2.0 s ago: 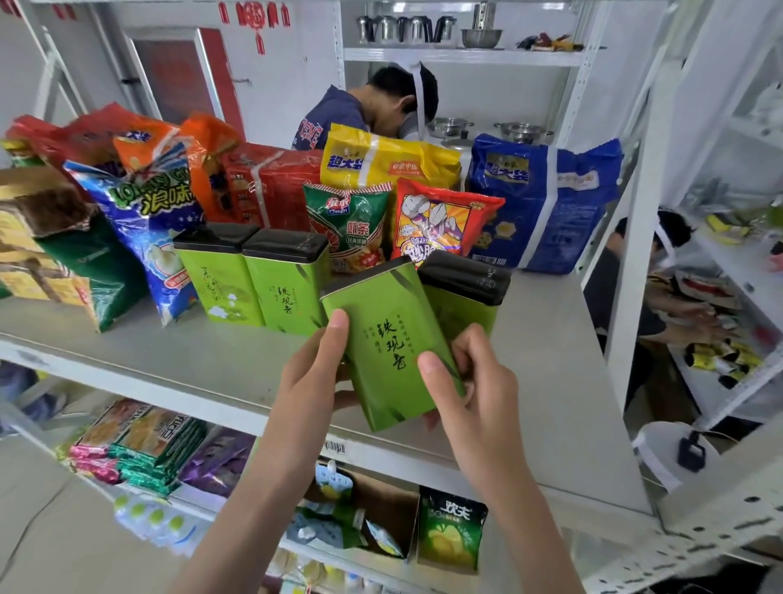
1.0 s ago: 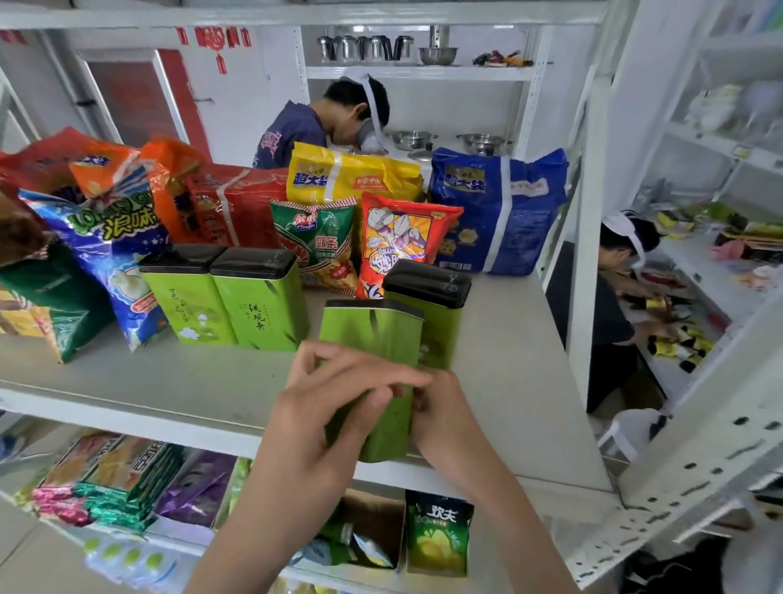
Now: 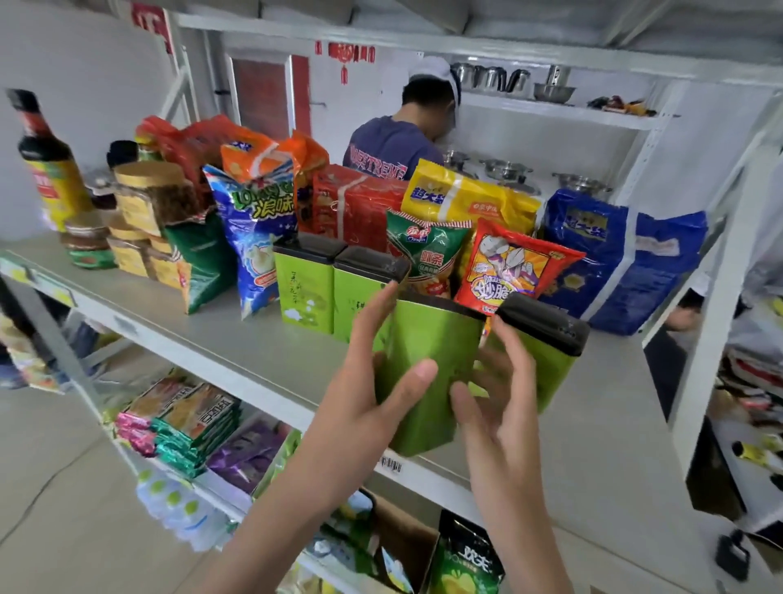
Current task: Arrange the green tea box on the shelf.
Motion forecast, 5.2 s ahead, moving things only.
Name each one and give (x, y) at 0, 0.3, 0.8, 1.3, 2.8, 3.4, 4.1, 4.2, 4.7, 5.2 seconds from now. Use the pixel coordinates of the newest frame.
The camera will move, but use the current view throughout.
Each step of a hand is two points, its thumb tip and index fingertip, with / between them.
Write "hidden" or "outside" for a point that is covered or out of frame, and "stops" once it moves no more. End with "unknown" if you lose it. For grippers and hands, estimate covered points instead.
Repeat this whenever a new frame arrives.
green tea tin with black lid and calligraphy: (428, 367) (424, 353) (453, 333) (457, 334) (430, 324) stops
green tea tin with black lid and calligraphy: (363, 291) (363, 291) (363, 291) (363, 291) (333, 292) (244, 232) (135, 240) (135, 269) (84, 268) (39, 277)
green tea tin with white flower print: (541, 347) (541, 347) (541, 347) (531, 361) stops
left hand: (436, 367)/(402, 286) (459, 351)/(414, 289) (463, 330)/(474, 255) (462, 318)/(485, 263) (306, 188)/(318, 204) (174, 206)/(169, 184) (98, 242)/(171, 229) (116, 275)/(172, 257) (77, 289)/(112, 260) outside/(14, 203)
right hand: (462, 381)/(494, 322) (454, 383)/(483, 329) (550, 358)/(602, 316) (557, 360)/(575, 325) (377, 283)/(356, 262) (275, 231)/(286, 214) (56, 242)/(71, 219) (57, 268)/(51, 252) outside outside/(24, 258)

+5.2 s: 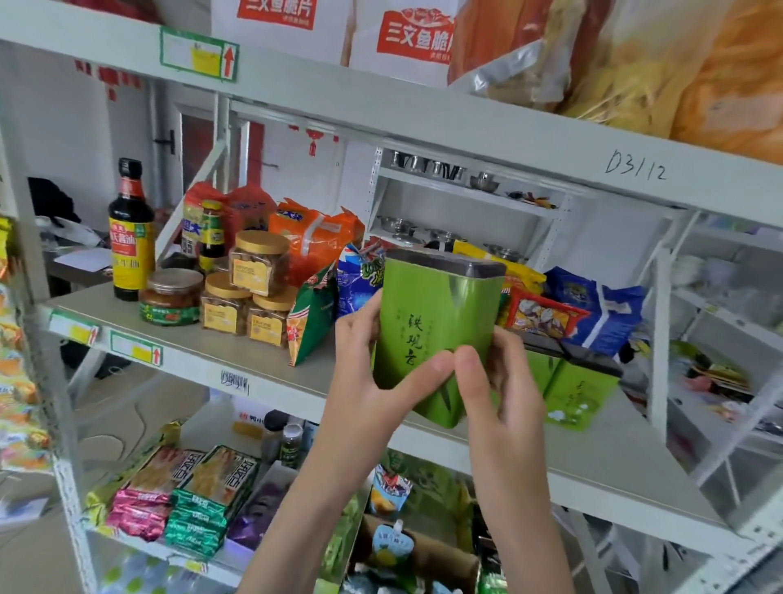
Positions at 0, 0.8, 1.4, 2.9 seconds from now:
green tea tin with black lid and calligraphy: (434, 333) (494, 387) (486, 341) (478, 343)
green tea tin with white flower print: (400, 324) (400, 324) (400, 324) (421, 339)
left hand: (455, 360)/(408, 287) (490, 412)/(465, 318) (483, 348)/(471, 300) (451, 262)/(440, 244)
right hand: (464, 345)/(458, 322) (477, 404)/(507, 344) (560, 414)/(566, 391) (453, 350)/(443, 337)

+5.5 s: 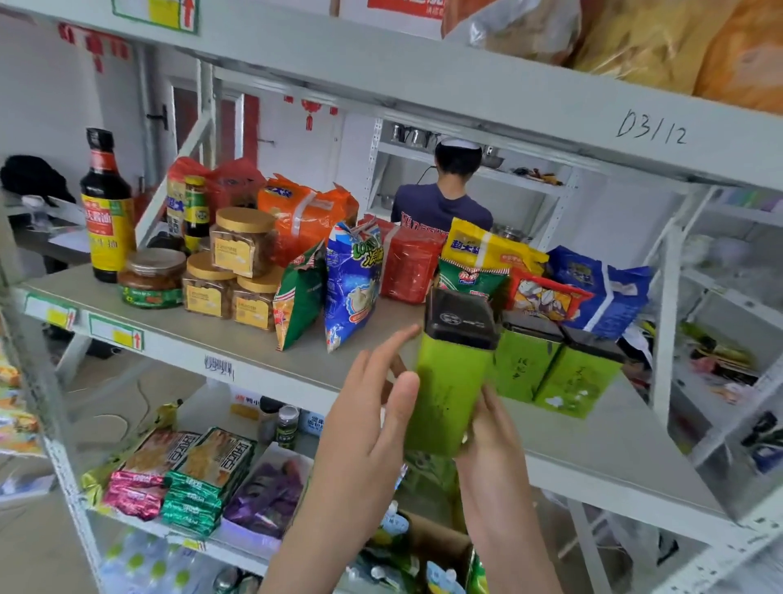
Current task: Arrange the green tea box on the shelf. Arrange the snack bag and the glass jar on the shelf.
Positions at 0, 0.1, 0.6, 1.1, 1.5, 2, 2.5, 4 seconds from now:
green tea tin with white flower print: (450, 371) (424, 373) (408, 324) stops
blue snack bag: (352, 282) (352, 282) (352, 282) (352, 282) (352, 282) (352, 282) (353, 274) (381, 280)
left hand: (420, 377)/(421, 329) (434, 384)/(406, 331) (417, 331)/(392, 282) (398, 320)/(374, 282) (384, 327)/(368, 308) (379, 331)/(371, 322) (371, 335)/(375, 324) (314, 316)/(316, 310)
right hand: (439, 413)/(445, 372) (435, 392)/(449, 368) (501, 410)/(494, 400) (497, 420)/(480, 411) (455, 312)/(476, 272) (464, 324)/(461, 286) (421, 287)/(427, 254) (424, 285)/(413, 269)

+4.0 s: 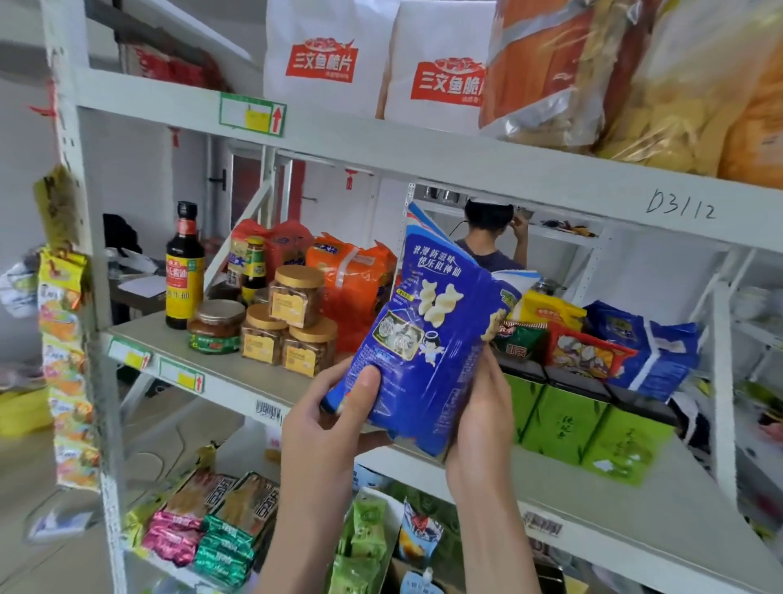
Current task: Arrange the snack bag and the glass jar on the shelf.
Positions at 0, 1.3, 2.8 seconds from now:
blue snack bag: (431, 337) (486, 396) (549, 372)
green shrimp snack bag: (346, 345) (346, 345) (403, 367)
left hand: (375, 370)/(373, 363) (463, 461)/(441, 423) (405, 394)/(407, 344)
right hand: (471, 342)/(459, 327) (472, 427)/(521, 385) (542, 390)/(569, 363)

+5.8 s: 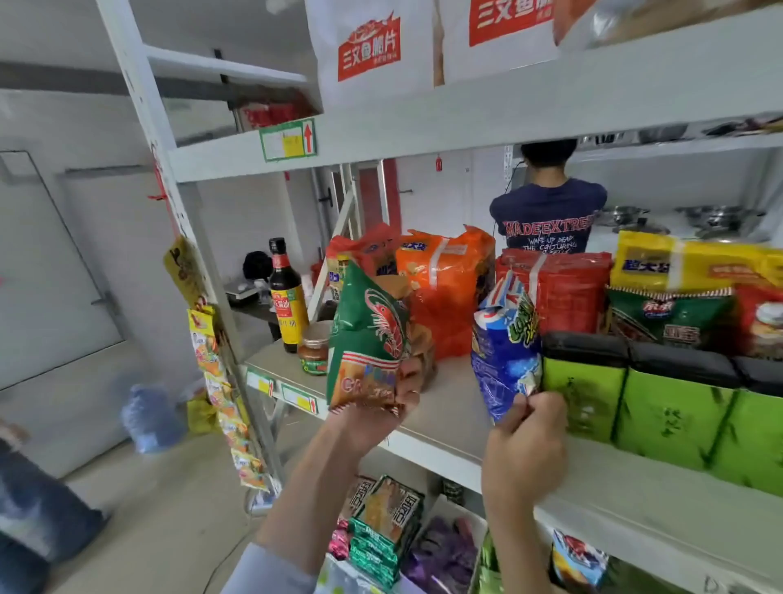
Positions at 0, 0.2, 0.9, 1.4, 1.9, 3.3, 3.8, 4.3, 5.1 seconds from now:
blue snack bag: (508, 352) (507, 350) (505, 349) (496, 355) (447, 346) stops
green shrimp snack bag: (366, 339) (392, 319) (441, 356) stops
clear jar with gold lid and yellow label: (396, 291) (396, 291) (396, 291) (382, 303) (370, 278) hidden (320, 308) (362, 329) (369, 306)
left hand: (389, 350)/(412, 353) (367, 313)/(378, 315) (408, 335)/(408, 358) (404, 310)/(346, 278) (359, 275)/(347, 263) unknown
right hand: (523, 405)/(528, 410) (522, 405)/(526, 410) (530, 396)/(529, 406) (529, 404)/(523, 408) (477, 336)/(467, 341) unknown

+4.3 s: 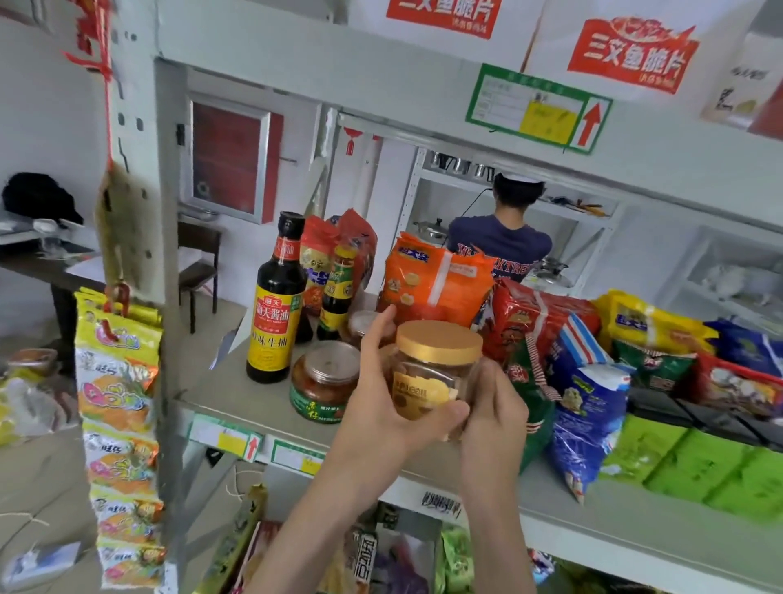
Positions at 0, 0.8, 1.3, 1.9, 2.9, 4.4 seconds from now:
green shrimp snack bag: (533, 404) (533, 404) (533, 404) (533, 404) (533, 404) (479, 367)
clear jar with gold lid and yellow label: (433, 370) (406, 331) (399, 331) (393, 328) stops
clear jar with gold lid and yellow label: (456, 405) (455, 398) (490, 392) (521, 373) (470, 343) (518, 432)
left hand: (462, 410)/(401, 311) (437, 358)/(373, 295) (418, 350)/(378, 318) (477, 362)/(494, 358) (442, 319)/(459, 336) (488, 414)/(418, 384)
right hand: (484, 362)/(465, 356) (430, 395)/(459, 365) (491, 382)/(512, 361) (576, 349)/(520, 338) (558, 383)/(548, 354) (474, 391)/(484, 366)

